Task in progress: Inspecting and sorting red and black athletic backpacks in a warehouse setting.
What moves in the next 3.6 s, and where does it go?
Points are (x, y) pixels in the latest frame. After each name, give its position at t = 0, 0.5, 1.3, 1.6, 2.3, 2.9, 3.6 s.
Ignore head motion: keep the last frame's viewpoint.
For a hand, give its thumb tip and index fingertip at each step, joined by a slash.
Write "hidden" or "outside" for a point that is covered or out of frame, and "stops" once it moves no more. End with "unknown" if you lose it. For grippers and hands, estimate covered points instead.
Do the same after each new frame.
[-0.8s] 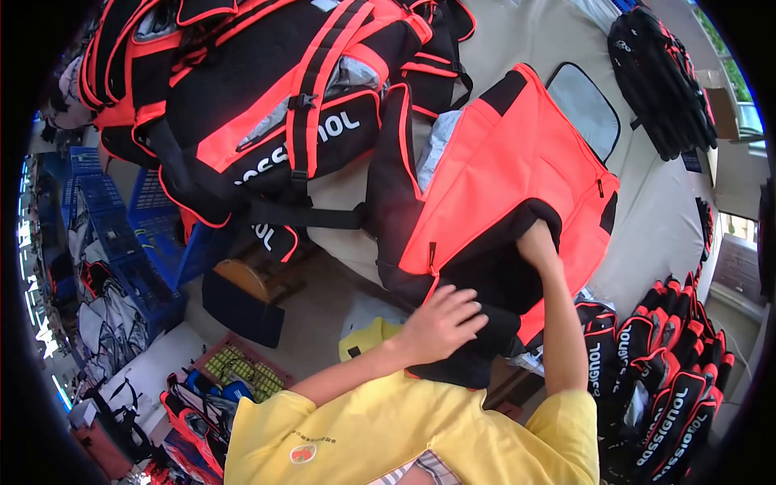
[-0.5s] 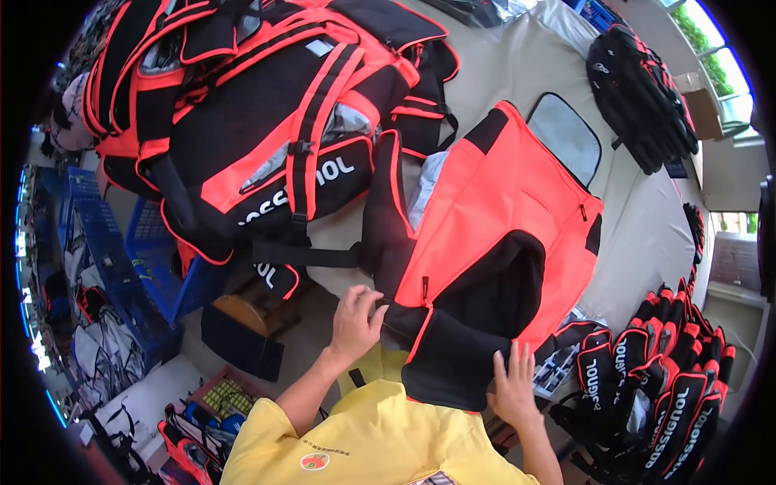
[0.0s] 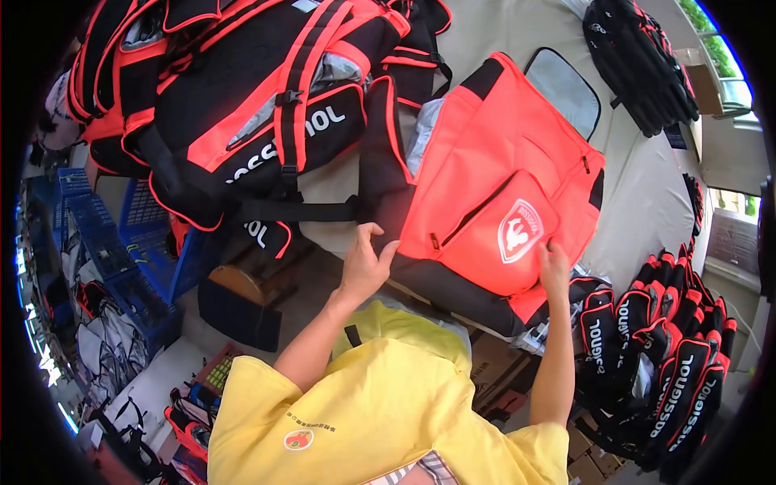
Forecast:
red and black backpack with shield logo: (500, 192) (500, 195) (538, 214) (559, 224) (543, 218) (529, 215) (480, 200)
left hand: (389, 244)/(370, 233) (388, 223)/(400, 222) (482, 261)/(499, 233) (561, 292)/(576, 275) (530, 313)/(542, 306) (538, 318)/(554, 307) (328, 246)/(321, 238)
right hand: (542, 243)/(549, 250) (472, 240)/(490, 216) (515, 325)/(528, 316) (497, 333)/(511, 315) (559, 317)/(559, 300) (572, 308)/(571, 307) (586, 282)/(590, 281)

